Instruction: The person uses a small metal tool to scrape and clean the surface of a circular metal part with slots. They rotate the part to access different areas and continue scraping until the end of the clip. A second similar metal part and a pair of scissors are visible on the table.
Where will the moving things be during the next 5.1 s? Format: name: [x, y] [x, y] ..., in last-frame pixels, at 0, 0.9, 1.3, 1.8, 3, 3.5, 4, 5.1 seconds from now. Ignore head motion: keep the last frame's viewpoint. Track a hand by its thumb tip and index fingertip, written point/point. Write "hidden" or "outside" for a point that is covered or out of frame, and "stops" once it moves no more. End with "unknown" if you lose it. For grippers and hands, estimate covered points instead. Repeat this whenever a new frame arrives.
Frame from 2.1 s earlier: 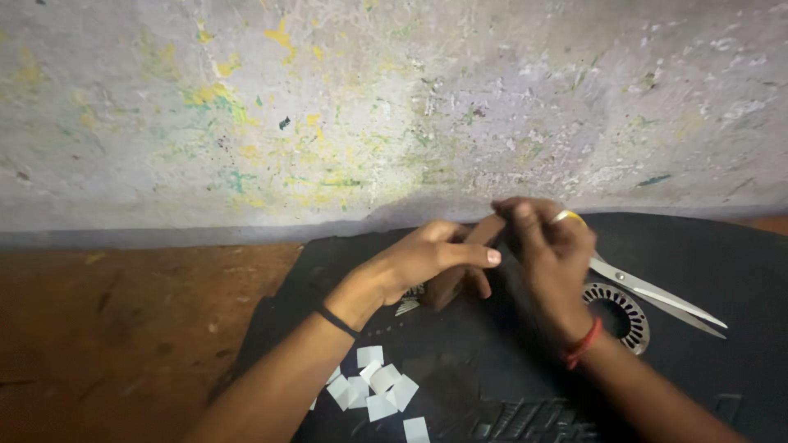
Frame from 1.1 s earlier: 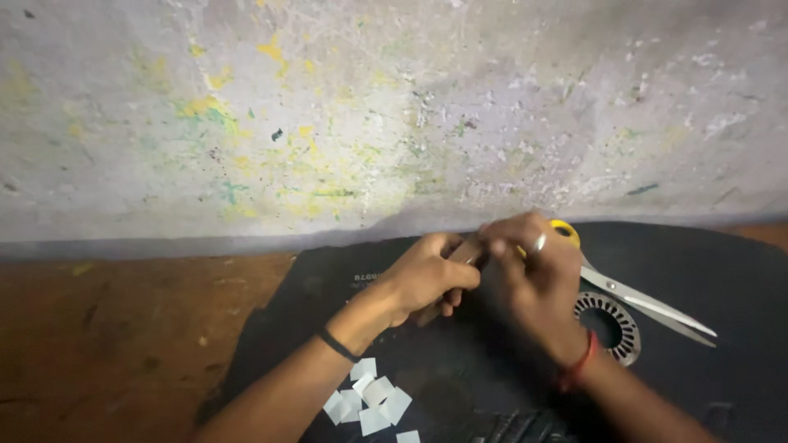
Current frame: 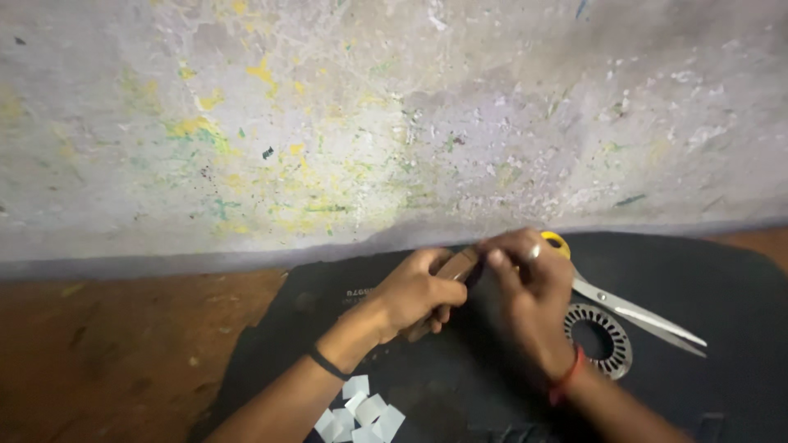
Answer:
thick rusty slotted metal ring: [441, 290] [438, 286] [429, 274] [415, 266] [425, 294] stops
small dark brown abrasive scraper piece: [479, 261] [480, 253] [500, 260] [459, 267] [498, 231] [481, 267] [472, 262] [481, 288]
left hand: [466, 290]/[466, 279] [460, 286]/[466, 271] [416, 277]/[421, 248] [440, 279]/[442, 244] [448, 322]/[441, 233] [428, 333]/[443, 227] stops
right hand: [492, 249]/[484, 243] [492, 244]/[486, 242] [502, 232]/[487, 237] [465, 260]/[451, 258] [495, 226]/[484, 220] [464, 281]/[477, 253] [459, 278]/[480, 275] [459, 269]/[480, 270]

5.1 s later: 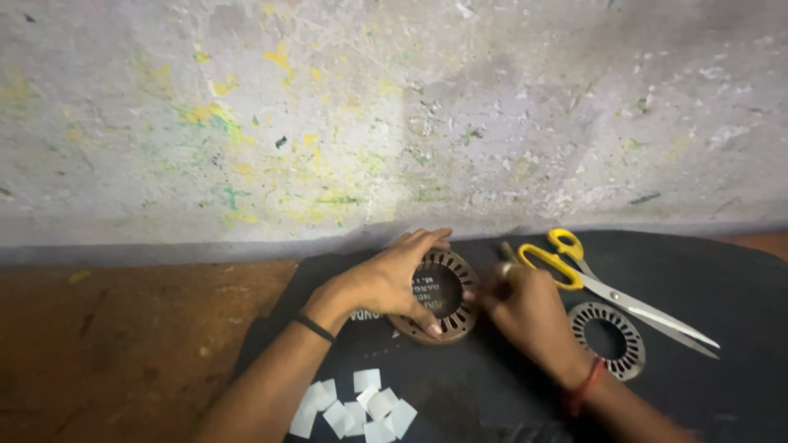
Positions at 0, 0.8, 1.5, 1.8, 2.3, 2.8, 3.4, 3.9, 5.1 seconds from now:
small dark brown abrasive scraper piece: [486, 289] [478, 263] [476, 259] [474, 256] [483, 292] [483, 260] [480, 262] [485, 284] [486, 281]
right hand: [465, 269]/[486, 271] [469, 277]/[491, 275] [462, 274]/[491, 277] [465, 271]/[490, 273] [459, 286]/[474, 284] [470, 276]/[490, 277] [472, 276]/[496, 282] [461, 276]/[481, 282] [466, 278]/[492, 284]

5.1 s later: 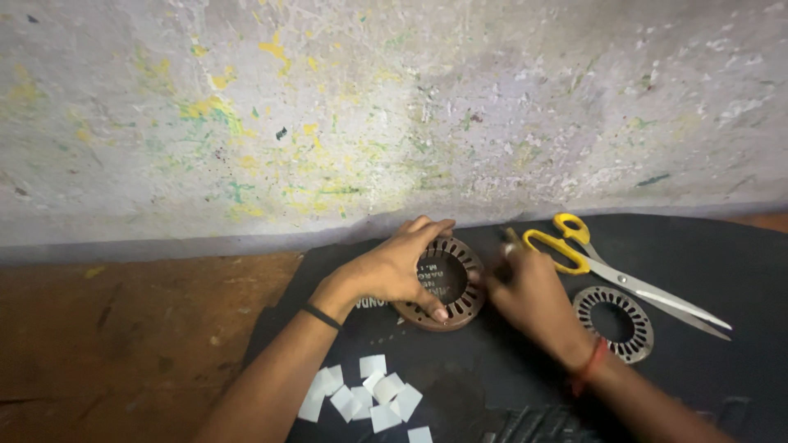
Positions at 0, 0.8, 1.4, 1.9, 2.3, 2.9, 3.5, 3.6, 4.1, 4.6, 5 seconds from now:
small dark brown abrasive scraper piece: [492, 269] [484, 253] [499, 271] [492, 251] [497, 278] [524, 242] [493, 258] [484, 258] [485, 259] [488, 278] [487, 271]
left hand: [440, 322]/[452, 220] [440, 324]/[452, 222] [442, 321]/[454, 223] [440, 324]/[454, 221] [439, 322]/[454, 221] [449, 269]/[444, 245] [446, 253]/[441, 235] [447, 249]/[447, 238] [447, 253]/[450, 243] [441, 252]/[446, 243] [435, 242]/[440, 230]
right hand: [471, 267]/[498, 273] [473, 265]/[499, 268] [474, 270]/[486, 265] [478, 266]/[510, 270] [477, 272]/[503, 274] [510, 246]/[512, 251] [472, 261]/[495, 260] [467, 262]/[489, 258] [465, 267]/[488, 265] [461, 272]/[481, 270] [464, 272]/[484, 271]

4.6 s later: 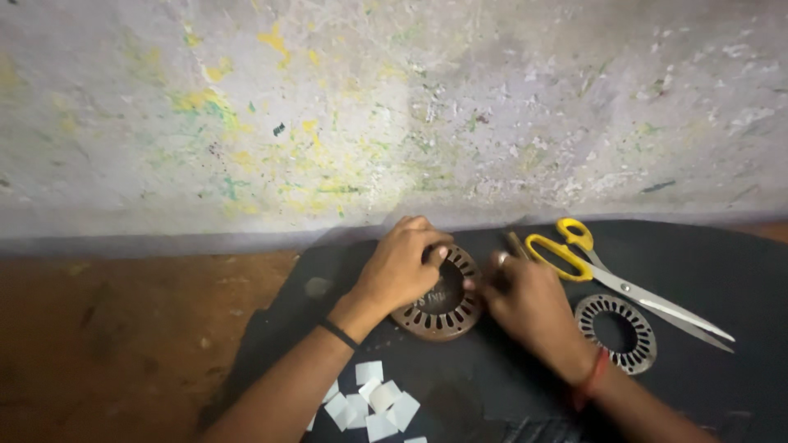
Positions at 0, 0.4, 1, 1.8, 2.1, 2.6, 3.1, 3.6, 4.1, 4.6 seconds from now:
small dark brown abrasive scraper piece: [490, 278] [489, 271] [489, 285] [489, 264] [492, 270] [490, 279] [487, 256] [488, 288] [486, 251] [493, 275]
right hand: [462, 271]/[483, 270] [465, 271]/[485, 270] [464, 275]/[483, 278] [468, 272]/[492, 275] [471, 279]/[494, 279] [468, 281]/[493, 284] [474, 271]/[496, 268] [464, 281]/[483, 283] [468, 267]/[497, 268] [466, 267]/[483, 268]

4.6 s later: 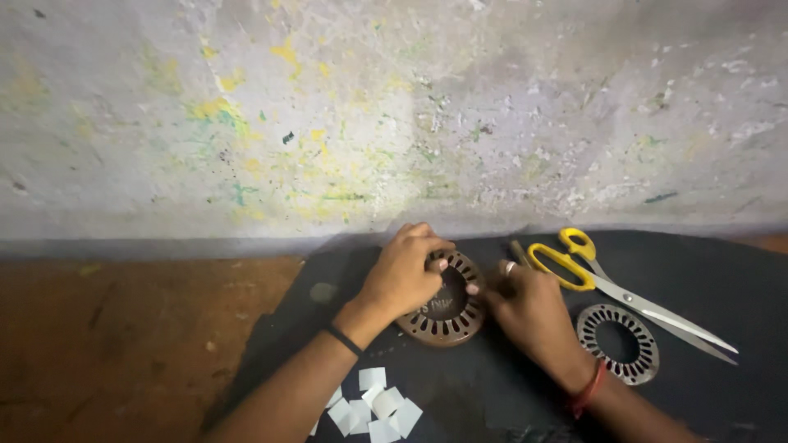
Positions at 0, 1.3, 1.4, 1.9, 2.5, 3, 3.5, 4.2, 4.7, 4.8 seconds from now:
small dark brown abrasive scraper piece: [494, 284] [488, 265] [490, 289] [486, 275] [484, 275] [501, 285] [493, 283] [493, 298] [492, 273] [487, 305]
right hand: [467, 276]/[483, 278] [474, 277]/[503, 282] [473, 290]/[499, 296] [467, 280]/[491, 285] [466, 278]/[480, 272] [483, 295]/[498, 281] [472, 299]/[493, 299] [470, 293]/[496, 293] [476, 284]/[497, 283] [470, 299]/[486, 296]

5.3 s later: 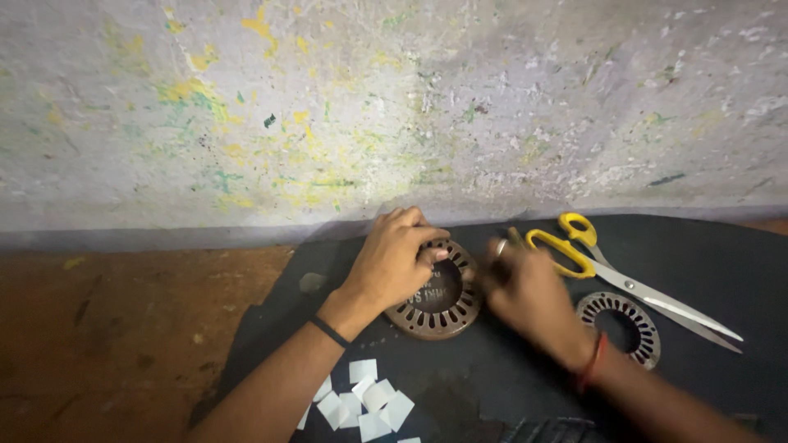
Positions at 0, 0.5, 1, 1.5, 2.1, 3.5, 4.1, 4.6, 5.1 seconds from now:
small dark brown abrasive scraper piece: [489, 267] [488, 272] [486, 299] [486, 291] [520, 251] [482, 281] [482, 254] [482, 292] [482, 254]
right hand: [469, 277]/[487, 278] [463, 284]/[490, 289] [465, 300]/[486, 297] [464, 295]/[493, 294] [493, 258]/[511, 264] [461, 294]/[480, 289] [462, 267]/[488, 267] [457, 285]/[478, 281] [464, 269]/[489, 269]

